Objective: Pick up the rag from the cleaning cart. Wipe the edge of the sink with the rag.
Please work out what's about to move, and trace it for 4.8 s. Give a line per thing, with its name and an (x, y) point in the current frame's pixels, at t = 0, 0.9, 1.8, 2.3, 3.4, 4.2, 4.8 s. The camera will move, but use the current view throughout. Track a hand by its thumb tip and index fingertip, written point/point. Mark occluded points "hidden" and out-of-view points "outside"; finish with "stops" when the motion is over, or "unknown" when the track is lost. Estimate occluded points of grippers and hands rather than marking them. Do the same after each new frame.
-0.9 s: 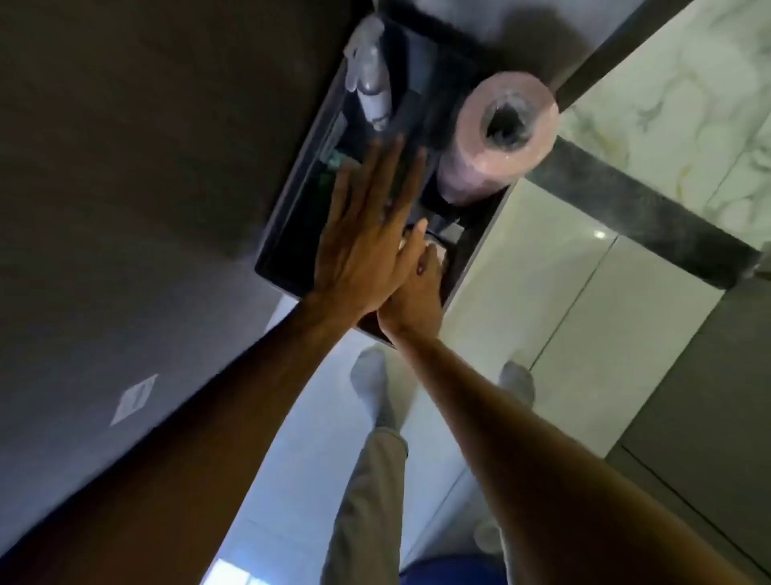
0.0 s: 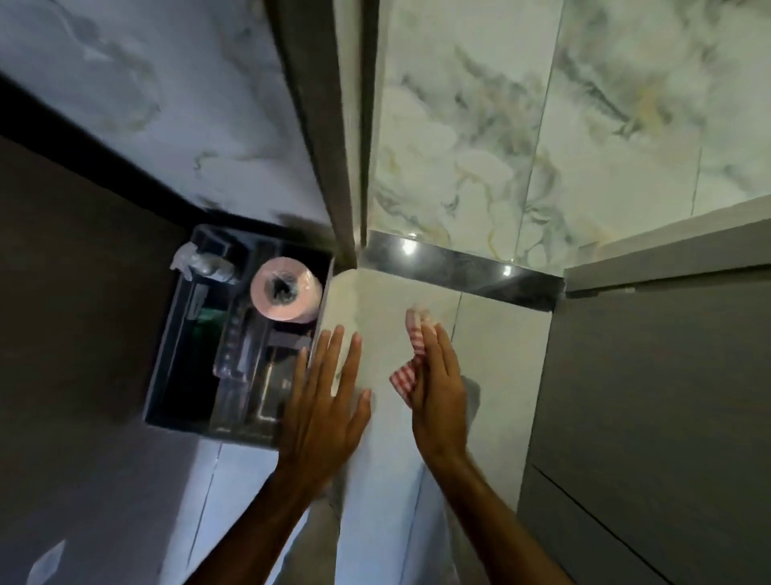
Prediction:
pink and white checkered rag: (413, 355) (403, 248) (422, 256) (426, 272) (440, 258) (466, 294) (511, 298)
left hand: (361, 382)/(344, 341) (396, 310)/(388, 290) (392, 310)/(383, 291) (389, 308)/(382, 291) (388, 308)/(381, 290) (428, 310)/(427, 288) (448, 316)/(448, 293)
right hand: (422, 349)/(429, 324) (392, 257)/(399, 238) (412, 269)/(420, 249) (417, 287)/(422, 266) (427, 267)/(438, 249) (456, 307)/(468, 286) (495, 306)/(513, 293)

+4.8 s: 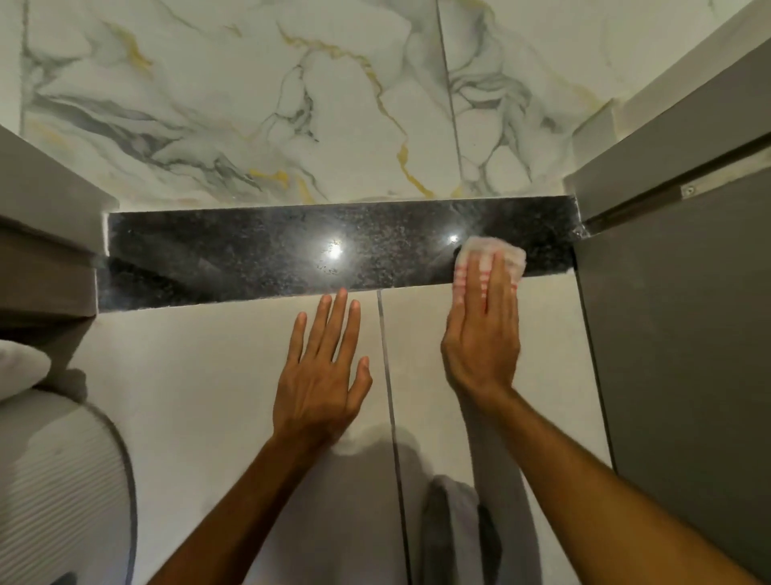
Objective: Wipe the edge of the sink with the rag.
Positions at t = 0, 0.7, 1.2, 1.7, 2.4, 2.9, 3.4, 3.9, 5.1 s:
pink and white checkered rag: (489, 267) (513, 205) (528, 207) (520, 230) (361, 275) (273, 231) (201, 206) (157, 231) (176, 320)
left hand: (365, 356)/(349, 302) (380, 346)/(369, 291) (382, 345)/(369, 290) (386, 344)/(366, 289) (302, 373)/(272, 325) (278, 372)/(237, 335) (261, 389)/(221, 353) (243, 398)/(201, 360) (233, 439)/(193, 398)
right hand: (459, 295)/(489, 254) (481, 222)/(517, 186) (493, 226)/(530, 195) (484, 247)/(528, 219) (358, 316)/(360, 262) (267, 276)/(269, 219) (185, 233)/(187, 190) (154, 279)/(137, 222) (213, 376)/(168, 328)

